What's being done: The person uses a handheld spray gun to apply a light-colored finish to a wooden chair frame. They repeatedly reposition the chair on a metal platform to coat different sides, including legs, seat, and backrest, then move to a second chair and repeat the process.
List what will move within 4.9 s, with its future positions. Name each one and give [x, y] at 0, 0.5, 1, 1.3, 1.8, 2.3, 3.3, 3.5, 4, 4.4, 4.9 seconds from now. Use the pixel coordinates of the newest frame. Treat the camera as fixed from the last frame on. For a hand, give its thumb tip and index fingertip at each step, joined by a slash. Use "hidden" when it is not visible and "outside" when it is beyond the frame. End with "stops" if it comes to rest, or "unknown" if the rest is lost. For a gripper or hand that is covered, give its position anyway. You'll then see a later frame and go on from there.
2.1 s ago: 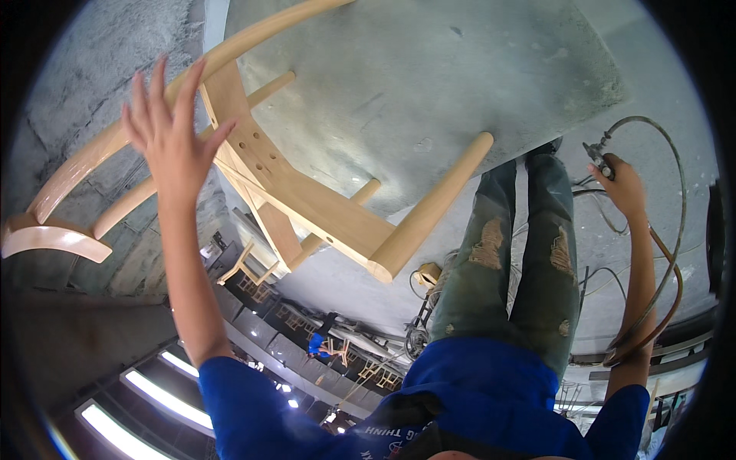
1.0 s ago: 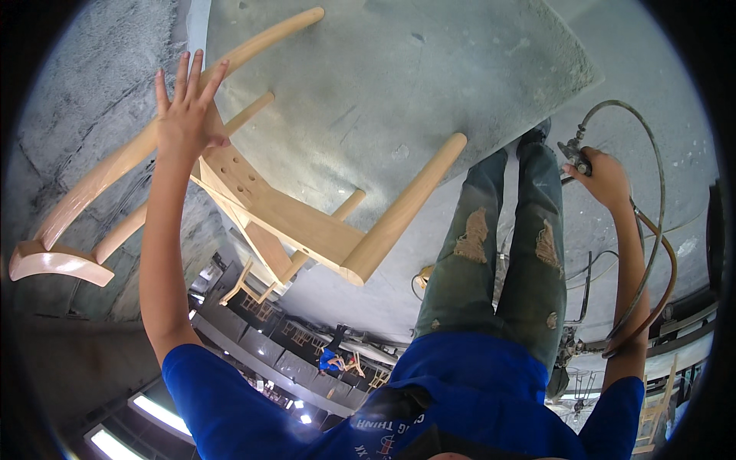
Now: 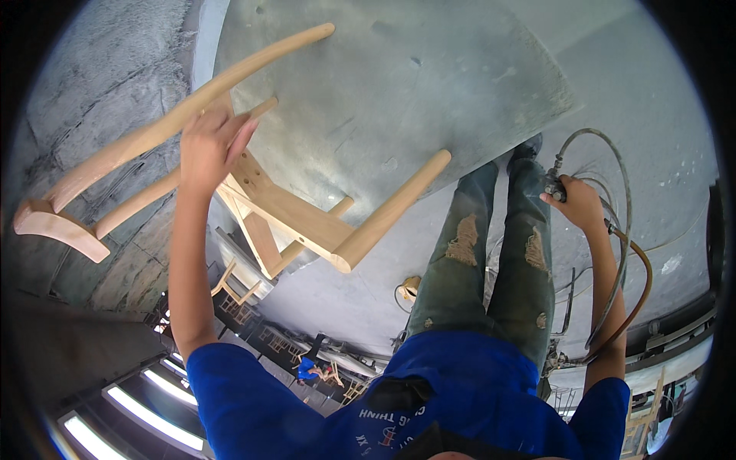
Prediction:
metal spray gun with hoses: [554, 187] [561, 188] [551, 185] [550, 179] [206, 91] [102, 399] [98, 343] [76, 365] [82, 366] [103, 326] [194, 356]
left hand: [248, 135]/[244, 118] [249, 159]/[237, 133] [268, 191]/[257, 165] [352, 296]/[334, 276] [370, 282]/[368, 274] [361, 282]/[370, 284] [358, 250]/[368, 251] [360, 248]/[371, 249] [337, 233]/[346, 230] [373, 253]/[384, 254] [372, 223]/[381, 222]

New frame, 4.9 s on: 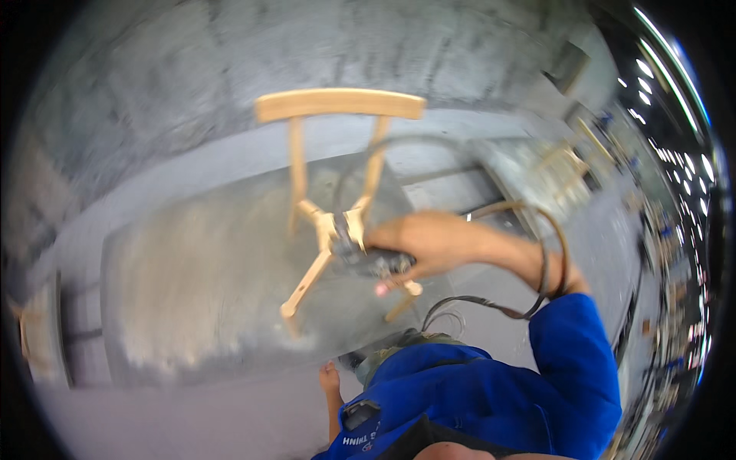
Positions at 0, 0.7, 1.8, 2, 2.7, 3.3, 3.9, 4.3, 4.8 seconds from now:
metal spray gun with hoses: [370, 260] [542, 346] [597, 283] [602, 282] [616, 248] [617, 226] [612, 197] [612, 175] [597, 197]
light wooden chair frame: [566, 170] [566, 170] [566, 170] [566, 170] [566, 170] [574, 154] [588, 169] [595, 171] [594, 168]
left hand: [330, 363]/[331, 368] [427, 295]/[419, 296] [512, 228]/[507, 228] [526, 227]/[520, 226] [555, 215]/[550, 215] [596, 143]/[592, 135] [612, 174]/[608, 166] [618, 174]/[613, 165] [613, 142]/[610, 139]
right hand: [375, 296]/[376, 254] [546, 342]/[533, 349] [598, 280]/[593, 285] [603, 280]/[599, 284] [616, 249]/[615, 250] [618, 226]/[617, 229] [615, 197]/[611, 198] [614, 176]/[610, 177] [600, 197]/[597, 199]

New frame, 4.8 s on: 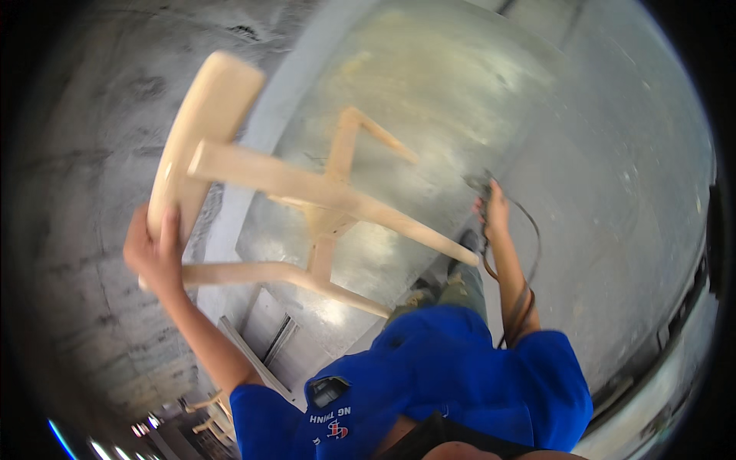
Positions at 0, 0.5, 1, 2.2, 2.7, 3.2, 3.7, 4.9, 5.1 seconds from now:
metal spray gun with hoses: [482, 190] [499, 227] [492, 225] [493, 225] [379, 220] [410, 184] [411, 200] [436, 233] [383, 217]
light wooden chair frame: [328, 213] [305, 194] [313, 184] [294, 175] [293, 191] [297, 194] stops
left hand: [172, 203]/[161, 205] [172, 138]/[166, 150] [184, 81]/[180, 96] [368, 257]/[361, 258] [354, 246]/[351, 247] [353, 251]/[351, 251] [351, 252]/[350, 252] [373, 259]/[366, 259] [391, 262]/[382, 264]
right hand: [494, 181]/[483, 191] [506, 224]/[502, 233] [495, 227]/[495, 234] [493, 230]/[500, 232] [385, 219]/[381, 220] [412, 189]/[413, 190] [420, 213]/[419, 201] [436, 231]/[438, 235] [392, 230]/[390, 217]

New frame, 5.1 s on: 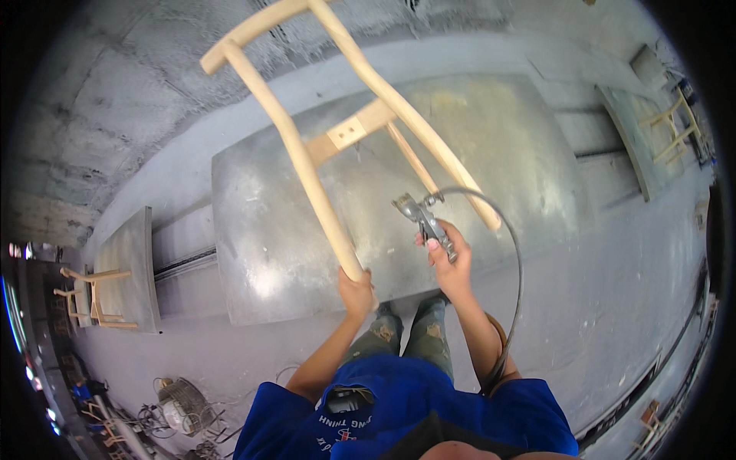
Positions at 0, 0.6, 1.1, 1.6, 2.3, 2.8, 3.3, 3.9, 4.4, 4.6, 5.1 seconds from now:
metal spray gun with hoses: [424, 221] [442, 167] [578, 156] [587, 267] [591, 342] [525, 295] [516, 301] [440, 308] [496, 365] [439, 417] [658, 347]
light wooden chair frame: [348, 131] [347, 163] [365, 179] [388, 193] [417, 164] [417, 164] [417, 164] [417, 164] [417, 164] [417, 164] [412, 173]
left hand: [367, 270]/[356, 265] [393, 303]/[376, 293] [402, 313]/[382, 302] [404, 326]/[394, 320] [380, 232]/[378, 230] [318, 382]/[310, 385] [339, 350]/[339, 344] [297, 363]/[301, 357] [307, 323]/[309, 324] [333, 291]/[335, 288] [324, 227]/[327, 194]
right hand: [428, 239]/[427, 225] [443, 209]/[442, 172] [597, 191]/[546, 171] [589, 286]/[585, 272] [611, 375]/[579, 328] [546, 294]/[522, 290] [546, 301]/[509, 292] [459, 296]/[437, 305] [535, 391]/[478, 351] outside/[459, 394] [671, 368]/[649, 332]

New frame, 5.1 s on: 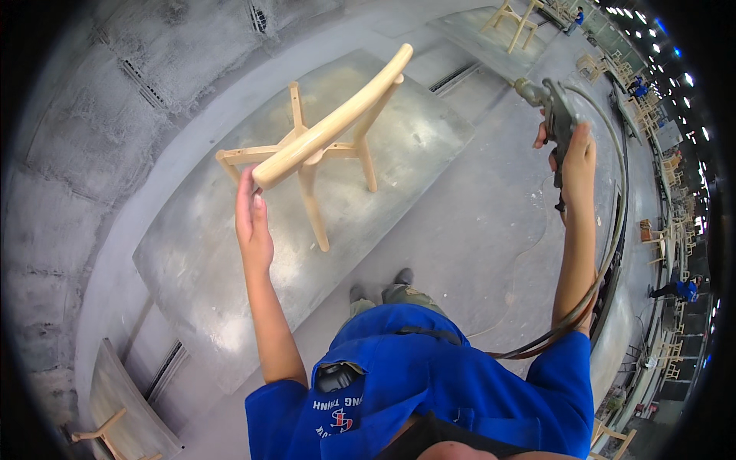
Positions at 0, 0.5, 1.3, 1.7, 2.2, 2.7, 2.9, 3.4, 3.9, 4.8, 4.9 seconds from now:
metal spray gun with hoses: [555, 115] [540, 143] [531, 155] [462, 194] [463, 206] [435, 238] [427, 247] [390, 262] [345, 207] [439, 159] [430, 162]
light wooden chair frame: [306, 149] [332, 166] [344, 137] [344, 137] [344, 137] [344, 137] [344, 137] [344, 137] [341, 145] stops
left hand: [258, 202]/[249, 182] [412, 215]/[398, 189] [331, 346]/[324, 344] [327, 301]/[319, 298] [309, 318]/[302, 316] [308, 300]/[302, 297] [306, 313]/[300, 310] [293, 208]/[286, 208] [318, 201]/[303, 202] [320, 206]/[307, 210] [320, 203]/[307, 209]
right hand: [576, 112]/[543, 117] [570, 171]/[540, 152] [565, 162]/[519, 153] [477, 187]/[457, 197] [488, 201]/[454, 204] [464, 231]/[425, 240] [451, 237]/[416, 249] [405, 240]/[384, 256] [368, 201]/[338, 208] [460, 150]/[433, 155] [448, 151]/[425, 161]

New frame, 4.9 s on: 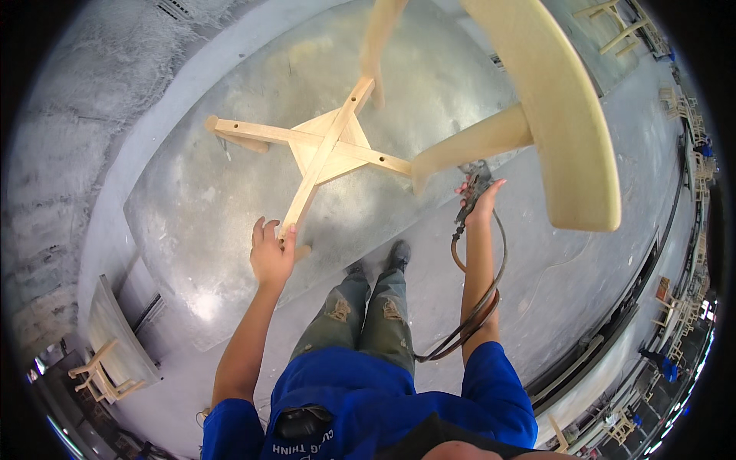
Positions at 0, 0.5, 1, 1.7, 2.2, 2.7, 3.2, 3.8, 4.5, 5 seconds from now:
metal spray gun with hoses: [476, 184] [546, 194] [519, 262] [578, 259] [557, 192] [497, 192] [506, 194] [472, 174] [434, 227] [386, 140]
light wooden chair frame: [329, 147] [329, 146] [349, 161] [426, 84] [360, 61] [360, 61] [360, 61] [360, 61] [360, 61] [353, 70]
left hand: [291, 229]/[277, 226] [289, 226]/[280, 238] [340, 254]/[339, 266] [476, 126]/[479, 141] [362, 205]/[354, 209] [278, 319]/[279, 325] [288, 297]/[293, 295] [292, 309]/[294, 310] [290, 141]/[287, 148] [298, 143]/[297, 165]
right hand: [508, 180]/[469, 178] [575, 198]/[533, 171] [549, 258]/[512, 254] [600, 274]/[566, 257] [583, 197]/[548, 186] [499, 190]/[489, 201] [501, 210]/[513, 197] [478, 185]/[472, 199] [440, 207]/[428, 221] [403, 133]/[377, 138]

